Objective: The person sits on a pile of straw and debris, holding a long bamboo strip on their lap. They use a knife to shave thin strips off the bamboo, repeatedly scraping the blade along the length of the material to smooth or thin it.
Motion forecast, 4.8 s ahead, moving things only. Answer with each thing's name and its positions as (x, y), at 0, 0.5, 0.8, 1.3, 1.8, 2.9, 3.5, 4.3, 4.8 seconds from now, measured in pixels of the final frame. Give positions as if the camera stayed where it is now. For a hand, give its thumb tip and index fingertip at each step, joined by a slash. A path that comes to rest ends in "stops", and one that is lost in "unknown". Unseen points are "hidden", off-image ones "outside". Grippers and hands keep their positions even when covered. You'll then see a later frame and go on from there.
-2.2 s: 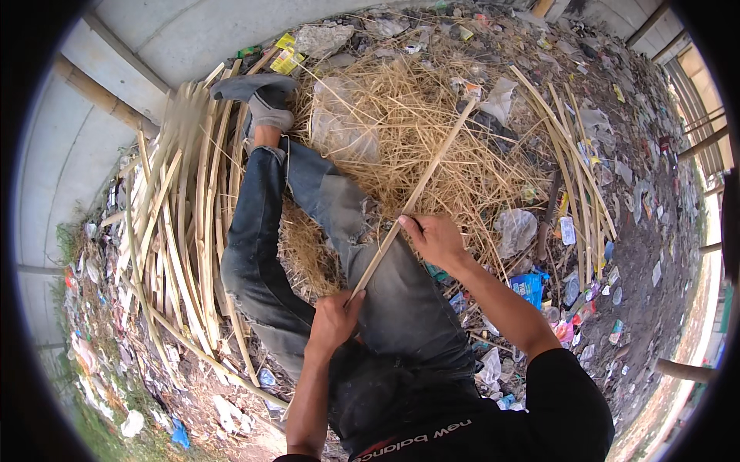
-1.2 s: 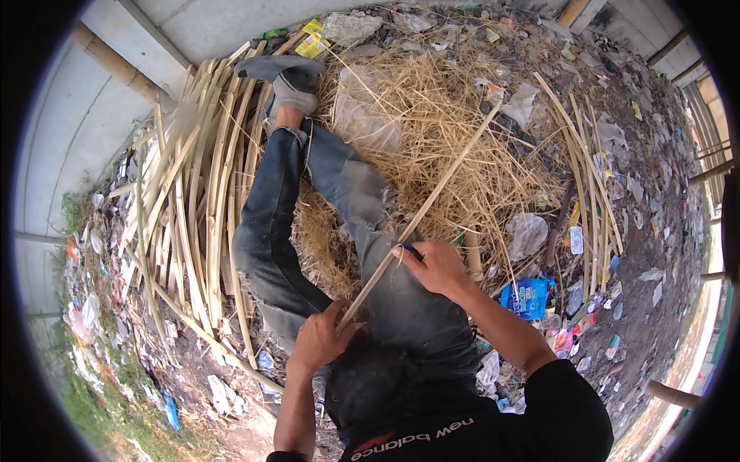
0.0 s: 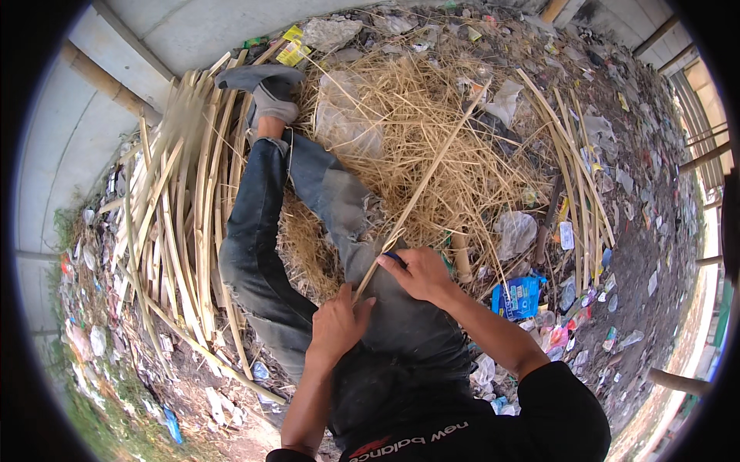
narrow bamboo strip: (421, 188) (413, 190) (416, 185) (413, 189) (408, 193) (412, 200) (404, 227) (421, 191) (419, 191)
blue utility knife: (395, 259) (385, 266) (391, 260) (443, 189) (408, 215) (459, 202) (447, 197) (399, 259) (451, 219)
left hand: (364, 296)/(353, 296) (356, 308)/(346, 315) (364, 300)/(352, 307) (355, 305)/(351, 317) (352, 309)/(350, 322) (369, 290)/(358, 293) (322, 349)/(314, 342) (360, 297)/(354, 292) (364, 289)/(355, 291)
right hand: (381, 261)/(395, 266) (374, 269)/(393, 275) (375, 263)/(400, 275) (437, 190)/(438, 199) (401, 213)/(410, 225) (445, 201)/(455, 225) (439, 189)/(444, 207) (390, 259)/(406, 271) (439, 221)/(443, 234)

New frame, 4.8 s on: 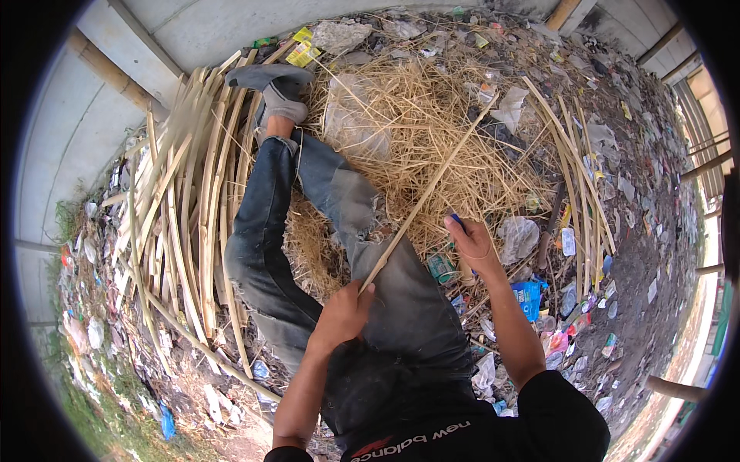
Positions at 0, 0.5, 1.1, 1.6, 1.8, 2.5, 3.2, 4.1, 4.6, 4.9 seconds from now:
narrow bamboo strip: (428, 194) (436, 172) (470, 151) (556, 142) (628, 149) hidden hidden (591, 185) stops
wide bamboo strip: hidden hidden hidden hidden hidden (216, 198) (201, 268) (57, 218) (115, 119) (178, 65)
blue utility knife: (458, 222) (501, 218) (476, 229) (562, 176) (636, 174) (526, 225) (511, 214) (448, 269) (431, 274) (439, 275)
left hand: (371, 288)/(362, 291) (367, 307)/(369, 326) (377, 312)/(375, 335) (342, 321)/(353, 299) (227, 287)/(229, 280) (203, 276)/(187, 280) (210, 341)/(202, 341) (91, 245)/(75, 243) (69, 103)/(68, 104) (166, 15)/(151, 19)
right hand: (446, 224)/(450, 237) (472, 219)/(475, 214) (440, 202)/(417, 208) (551, 159)/(546, 156) (627, 171)/(638, 173) (531, 217)/(533, 219) (517, 205)/(519, 211) (457, 267)/(461, 257) (444, 266)/(446, 256) (492, 245)/(496, 238)

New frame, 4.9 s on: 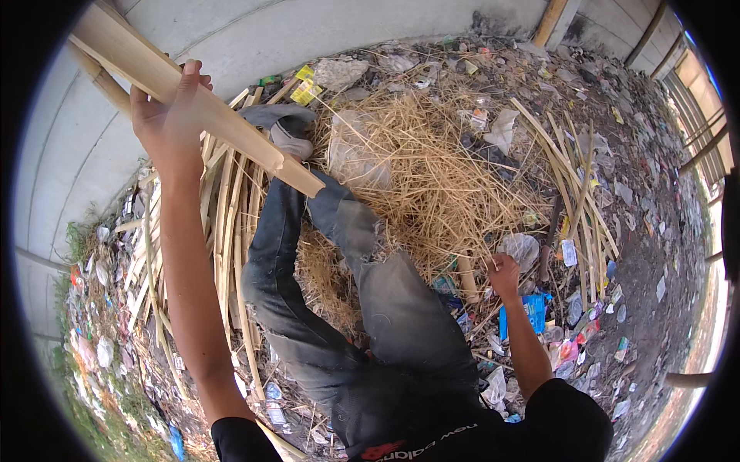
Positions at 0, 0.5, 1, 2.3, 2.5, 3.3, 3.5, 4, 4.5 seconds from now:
wide bamboo strip: (194, 104) (245, 75) (256, 60) (312, 35) (320, 42) (311, 29) (303, 31) (305, 37) (241, 54)
long machete: (552, 233) (553, 234) (564, 234) (415, 110) (594, 119) (385, 183) (411, 173) (390, 187) (424, 158)
left hand: (189, 62)/(174, 62) (284, 50)/(277, 48) (274, 25)/(273, 35) outside/(326, 11) outside/(329, 9) outside/(327, 14) outside/(320, 18) (329, 6)/(325, 17) (262, 30)/(275, 45)
right hand: (492, 264)/(497, 257) (539, 274)/(550, 270) (552, 244)/(551, 259) (438, 150)/(427, 182) (563, 153)/(496, 146) (404, 210)/(405, 239) (422, 208)/(421, 236) (404, 213)/(407, 241) (432, 209)/(430, 234)

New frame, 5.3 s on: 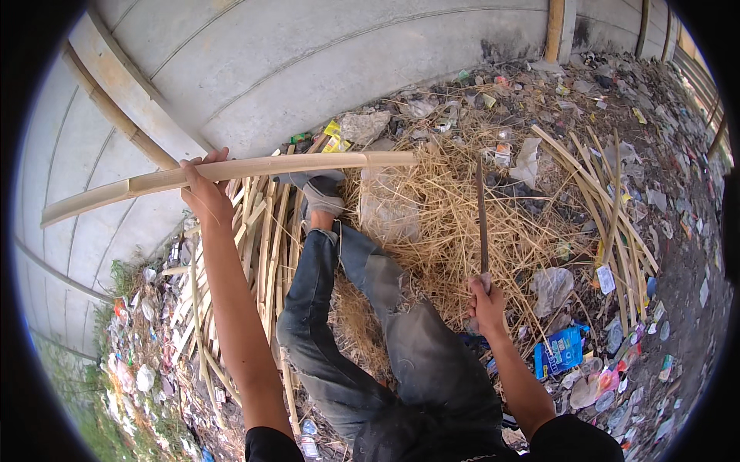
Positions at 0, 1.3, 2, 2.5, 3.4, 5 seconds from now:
wide bamboo strip: (220, 171) (320, 26) (336, 66) (262, 68) (320, 61) (301, 77)
long machete: (483, 240) (500, 230) (478, 233) (457, 230) (432, 244) (428, 182)
left hand: (186, 158)/(207, 156) (305, 38)/(327, 42) (340, 77)/(323, 82) (259, 31)/(269, 37) (319, 22)/(329, 49) (268, 42)/(298, 61)
right hand: (473, 278)/(476, 292) (473, 263)/(478, 279) (456, 275)/(460, 287) (447, 285)/(451, 301) (442, 248)/(439, 277) (447, 251)/(431, 272)

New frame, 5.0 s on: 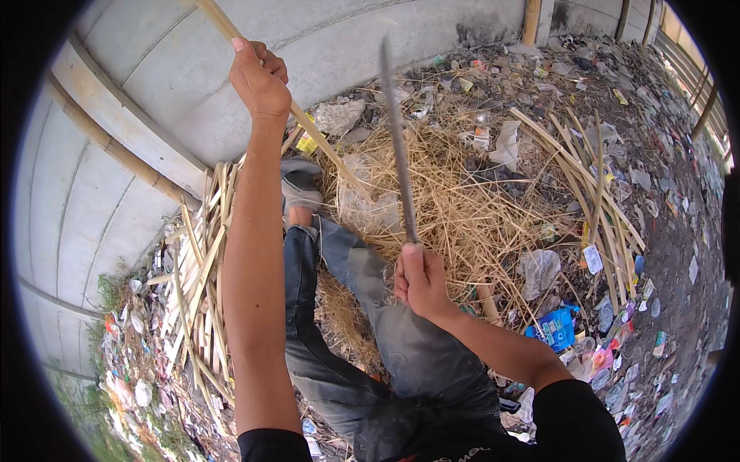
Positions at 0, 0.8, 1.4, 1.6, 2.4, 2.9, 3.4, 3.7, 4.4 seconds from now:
wide bamboo strip: (264, 74) (259, 78) (248, 82) (261, 71) (257, 76) (246, 87) (258, 81) (259, 79) (251, 84)
long machete: (402, 173) (400, 120) (422, 127) (461, 121) (397, 202) (398, 235) (389, 193) (409, 217) (377, 226)
left hand: (228, 40)/(261, 57) (229, 44)/(263, 63) (217, 48)/(251, 69) (227, 40)/(260, 63) (213, 48)/(253, 72) (209, 56)/(250, 79) (228, 40)/(258, 74) (227, 45)/(262, 74) (223, 48)/(252, 77)
right hand: (427, 243)/(412, 265) (426, 188)/(413, 234) (433, 197)/(419, 234) (420, 228)/(406, 253) (408, 235)/(411, 262) (408, 257)/(414, 285) (409, 256)/(407, 274) (423, 245)/(426, 275) (396, 259)/(403, 285)

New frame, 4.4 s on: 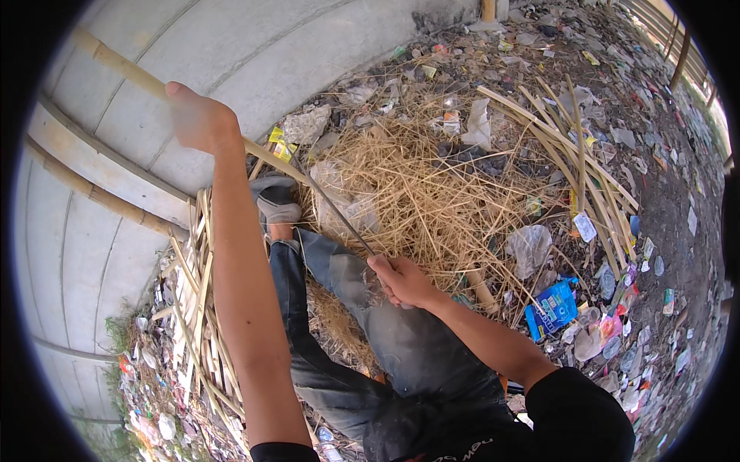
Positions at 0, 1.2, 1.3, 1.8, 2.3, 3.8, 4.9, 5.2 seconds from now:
wide bamboo strip: (202, 113) (219, 292) (231, 314) (342, 324) (346, 338) (395, 313) (391, 323) (395, 325)
blue utility knife: (448, 318) (448, 318) (448, 313) (446, 304) (420, 318) (359, 343) (387, 307) (366, 348)
long machete: (350, 229) (545, 234) stops
left hand: (168, 87)/(204, 105) (150, 322)/(167, 312) (167, 362)/(178, 349) (310, 403)/(328, 382) (352, 352)/(324, 343) (400, 336)/(379, 324) (387, 358)/(376, 351) (394, 345)/(389, 342)
right hand: (375, 258)/(388, 283) (472, 308)/(471, 301) (460, 320)/(456, 311) (467, 296)/(469, 287) (467, 273)/(458, 278) (411, 333)/(431, 329) (436, 283)/(449, 288) (409, 339)/(433, 336)

